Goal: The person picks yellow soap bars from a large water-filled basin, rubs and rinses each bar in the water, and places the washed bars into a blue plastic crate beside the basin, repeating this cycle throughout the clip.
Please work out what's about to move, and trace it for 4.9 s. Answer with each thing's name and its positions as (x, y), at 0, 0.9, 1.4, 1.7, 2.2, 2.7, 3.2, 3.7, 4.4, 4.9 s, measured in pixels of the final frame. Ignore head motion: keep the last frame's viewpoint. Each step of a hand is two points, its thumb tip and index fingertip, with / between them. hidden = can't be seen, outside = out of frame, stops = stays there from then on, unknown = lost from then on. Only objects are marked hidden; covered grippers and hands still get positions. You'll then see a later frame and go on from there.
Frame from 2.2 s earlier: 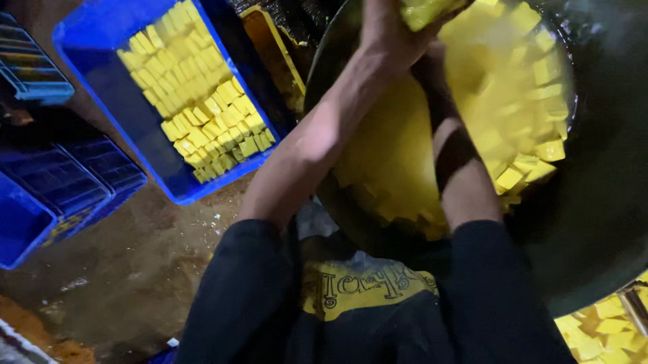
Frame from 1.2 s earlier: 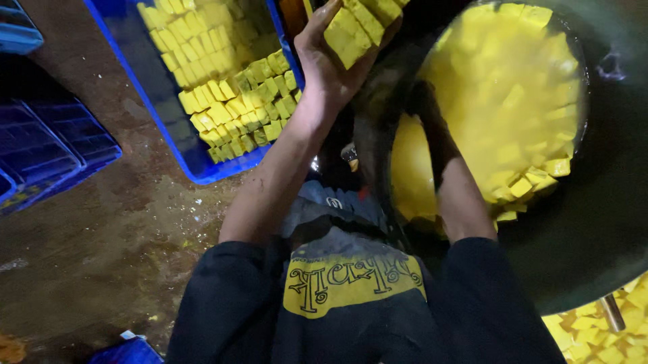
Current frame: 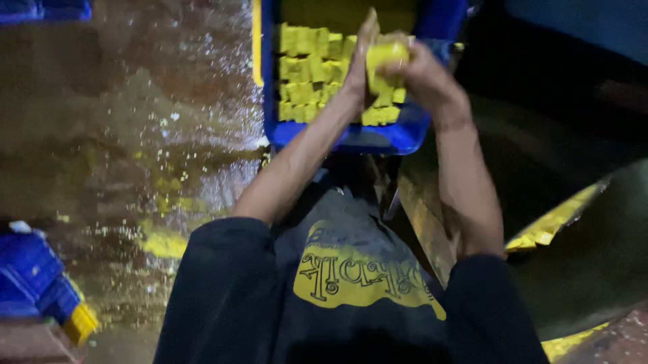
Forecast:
stack of yellow soap bars: hidden hidden hidden hidden hidden hidden (511, 159) (527, 179) (534, 157) (487, 159)
left hand: (367, 16)/(399, 24) (327, 35)/outside (475, 220)/(503, 210) (417, 194)/(432, 181) (441, 172)/(454, 158) (508, 172)/(524, 158) (534, 156)/(529, 144) (551, 170)/(549, 168) (563, 146)/(548, 147) (513, 136)/(502, 137)
right hand: (384, 67)/(379, 39) (381, 82)/(380, 52) (468, 219)/(474, 214) (413, 197)/(417, 196) (392, 191)/(394, 191) (475, 197)/(473, 197) (536, 150)/(534, 153) (527, 187)/(534, 183) (551, 169)/(563, 170) unknown

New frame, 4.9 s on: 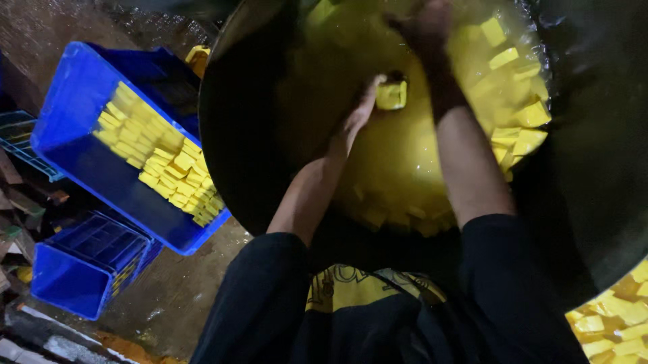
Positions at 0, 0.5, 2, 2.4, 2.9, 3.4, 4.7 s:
stack of yellow soap bars: (391, 95) (371, 87) (220, 83) (213, 146) (187, 114) (211, 120) hidden
left hand: (374, 59)/(382, 63) (361, 50)/(372, 51) (179, 84)/(200, 58) (217, 121)/(224, 97) (191, 120)/(200, 107) (225, 146)/(201, 128) (369, 202)/(371, 198)

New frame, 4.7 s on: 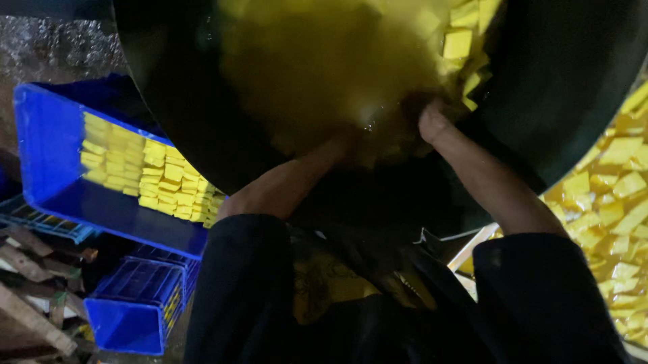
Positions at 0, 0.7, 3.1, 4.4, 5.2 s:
stack of yellow soap bars: hidden hidden (170, 102) (137, 147) hidden
left hand: (366, 148)/(367, 144) (368, 6)/outside (139, 111)/(142, 84) (117, 144)/(128, 131) (232, 106)/(219, 91)
right hand: (400, 102)/(404, 98) outside (296, 118)/(286, 105) (144, 114)/(131, 95) (302, 171)/(309, 135)

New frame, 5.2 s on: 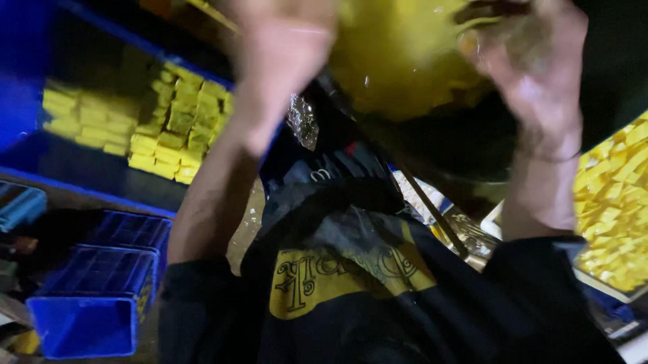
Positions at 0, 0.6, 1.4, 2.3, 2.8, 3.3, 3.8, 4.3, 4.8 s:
stack of yellow soap bars: hidden hidden hidden outside outside outside outside outside (212, 73)
left hand: outside (418, 101)/(414, 97) outside outside unknown
right hand: (455, 62)/(462, 19) (435, 90)/(438, 88) outside outside outside outside outside outside (207, 102)/(169, 45)

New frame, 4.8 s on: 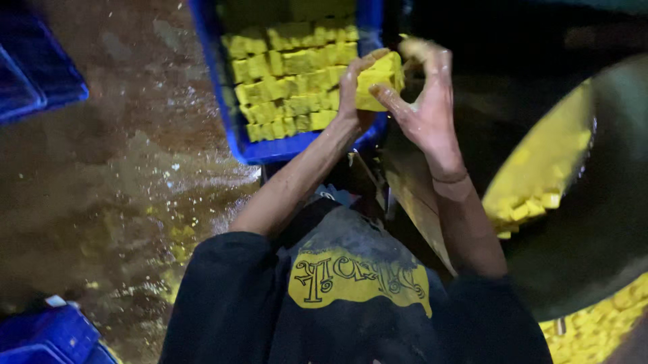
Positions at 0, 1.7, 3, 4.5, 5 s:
left hand: (363, 58)/(386, 48) (483, 210)/(506, 200) (495, 126)/(496, 119) unknown
right hand: (377, 93)/(409, 50) (465, 213)/(467, 199) (513, 110)/(527, 108) (462, 156)/(463, 167) (426, 139)/(431, 142)

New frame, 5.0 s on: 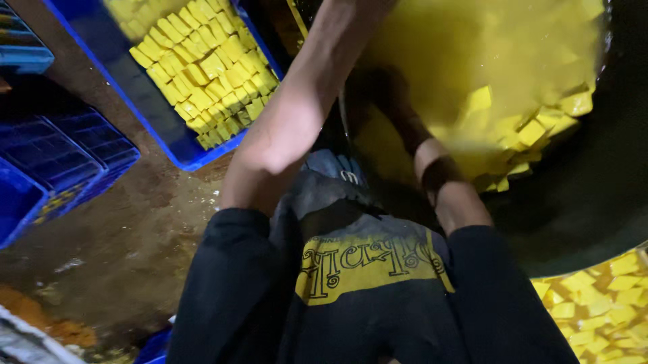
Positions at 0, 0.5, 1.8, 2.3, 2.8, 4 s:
right hand: (353, 83)/(368, 84) (385, 57)/(377, 57) outside outside (430, 121)/(446, 91) (555, 15)/(553, 10)

